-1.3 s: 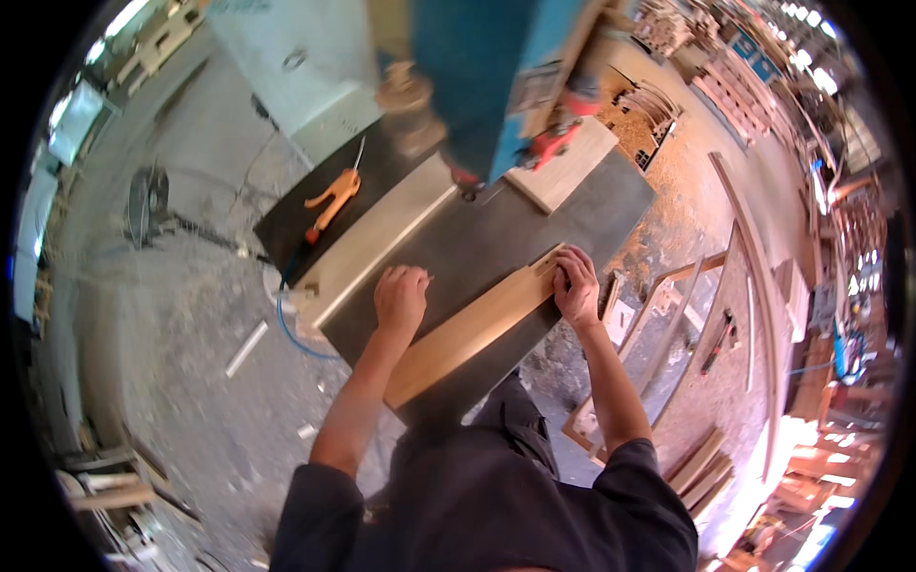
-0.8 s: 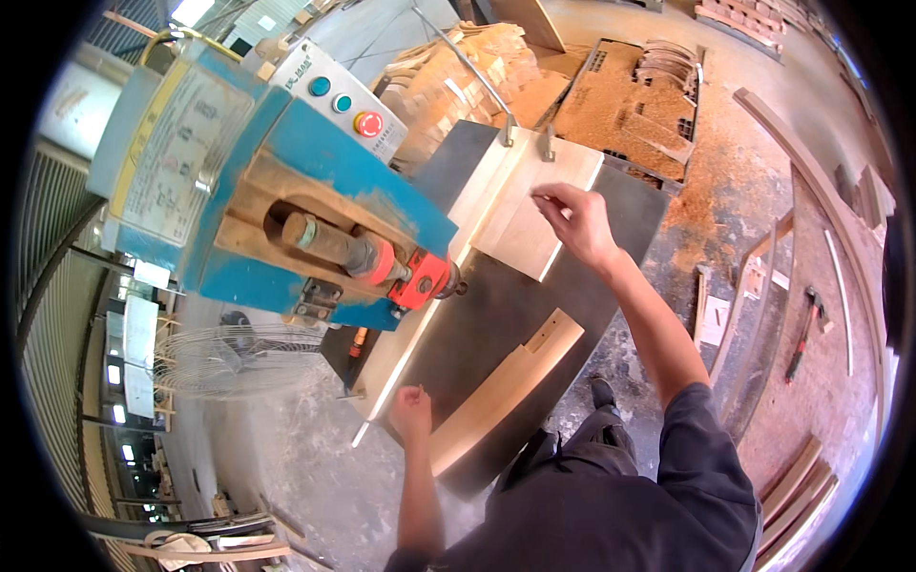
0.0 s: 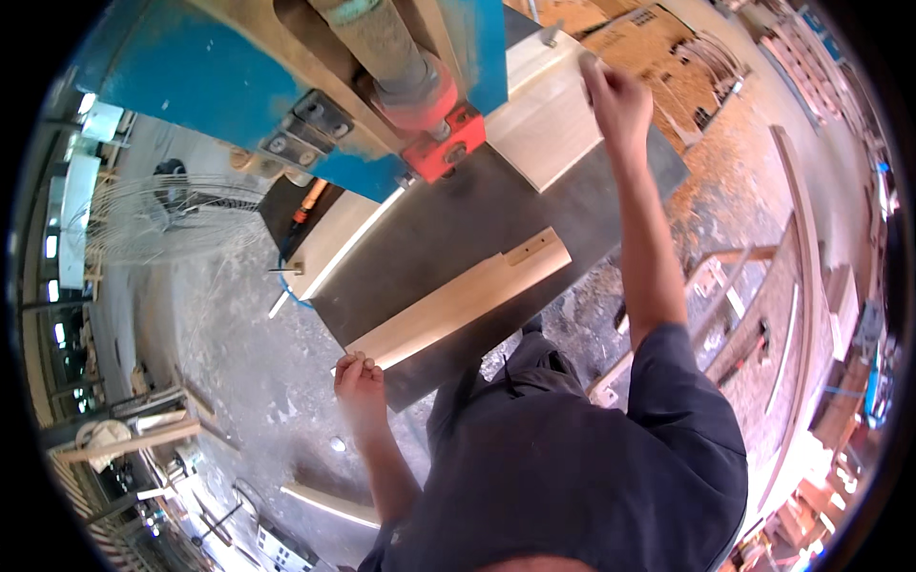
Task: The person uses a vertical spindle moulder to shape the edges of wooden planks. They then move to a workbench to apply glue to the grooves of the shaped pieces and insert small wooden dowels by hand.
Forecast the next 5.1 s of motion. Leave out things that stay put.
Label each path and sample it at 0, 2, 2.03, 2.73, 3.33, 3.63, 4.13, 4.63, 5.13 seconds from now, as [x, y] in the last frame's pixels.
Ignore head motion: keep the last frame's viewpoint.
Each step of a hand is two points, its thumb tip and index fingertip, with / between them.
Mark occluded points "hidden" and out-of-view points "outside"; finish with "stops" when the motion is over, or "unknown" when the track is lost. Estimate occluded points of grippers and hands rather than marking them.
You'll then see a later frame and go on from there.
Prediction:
curved wooden plank with notched end: [458, 303] outside outside outside outside outside outside outside outside
left hand: [357, 361]/[350, 358] outside outside outside outside outside outside outside outside
right hand: [579, 69]/[579, 88] outside outside outside outside outside outside outside outside

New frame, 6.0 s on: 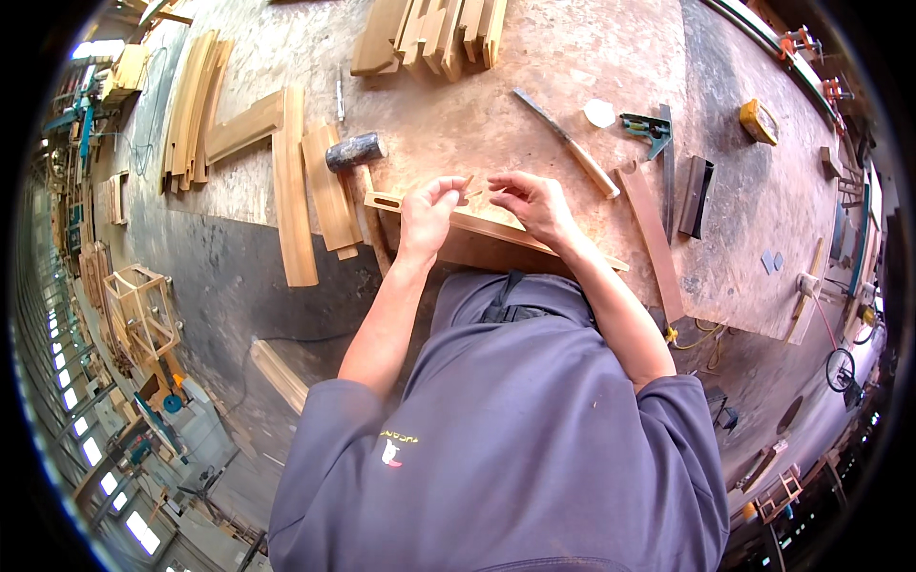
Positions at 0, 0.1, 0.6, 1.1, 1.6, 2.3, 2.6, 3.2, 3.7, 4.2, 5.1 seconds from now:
curved wooden plank with notched end: [490, 226] [490, 226] [490, 226] [494, 235] [505, 242] [497, 222] [497, 221] [496, 221] [497, 222] [506, 224] [507, 205]
small wooden dowel piece: [468, 182] [469, 182] [468, 179] [543, 210] hidden hidden hidden hidden hidden hidden hidden
left hand: [455, 192]/[462, 183] [454, 193]/[463, 185] [459, 194]/[464, 181] [529, 246]/[537, 211] [492, 265]/[517, 218] [529, 237]/[548, 197] [533, 237]/[551, 196] [534, 237]/[552, 197] [548, 244]/[558, 200] [562, 246]/[566, 203] [560, 208]/[567, 168]
right hand: [495, 198]/[491, 181] [486, 199]/[483, 182] [492, 202]/[489, 194] [594, 261]/[597, 256] [598, 258]/[598, 254] [585, 251]/[589, 247] [581, 251]/[587, 247] [579, 248]/[584, 246] [579, 250]/[583, 246] [595, 251]/[603, 241] [602, 231]/[607, 213]

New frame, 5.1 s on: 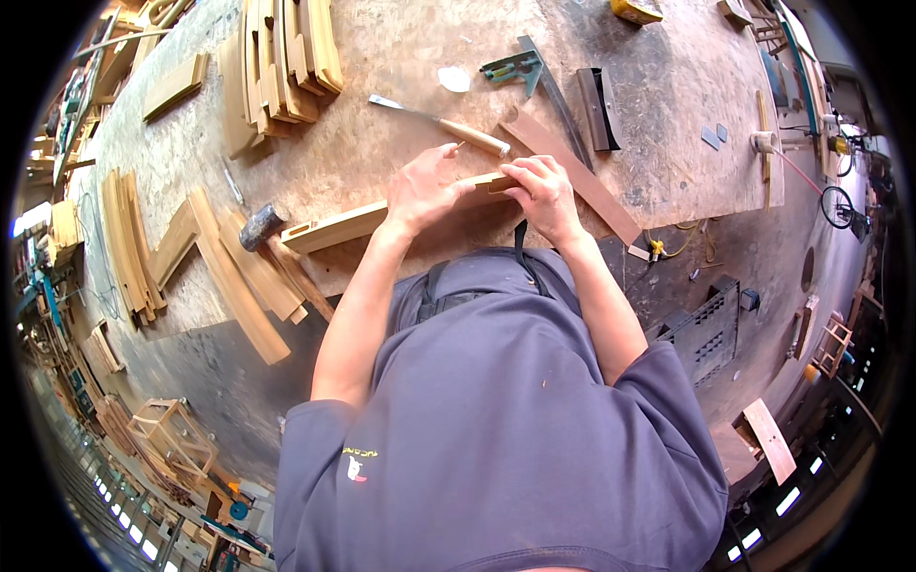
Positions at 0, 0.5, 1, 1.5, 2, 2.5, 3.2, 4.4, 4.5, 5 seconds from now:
curved wooden plank with notched end: [404, 212] [406, 218] [414, 240] [413, 238] [412, 236] [412, 236] [412, 236] [411, 237] [412, 236] [407, 242]
small wooden dowel piece: hidden [464, 155] [441, 164] [444, 165] [463, 175] [501, 174] [476, 205] [489, 216] stops
left hand: [463, 187]/[452, 146] [457, 196]/[459, 154] [431, 166]/[436, 164] [437, 170]/[439, 167] [449, 187]/[456, 173] [460, 195]/[456, 166] [465, 208]/[471, 203] [471, 211]/[467, 205] [472, 210]/[468, 205] [470, 218]/[470, 210]
right hand: [513, 189]/[508, 170] [499, 198]/[493, 183] [502, 212]/[490, 205] [496, 225]/[488, 212] [489, 194]/[487, 180] [506, 171]/[502, 167] [488, 209]/[488, 202] [500, 215]/[501, 209] [497, 217]/[498, 212] [506, 209]/[499, 206]

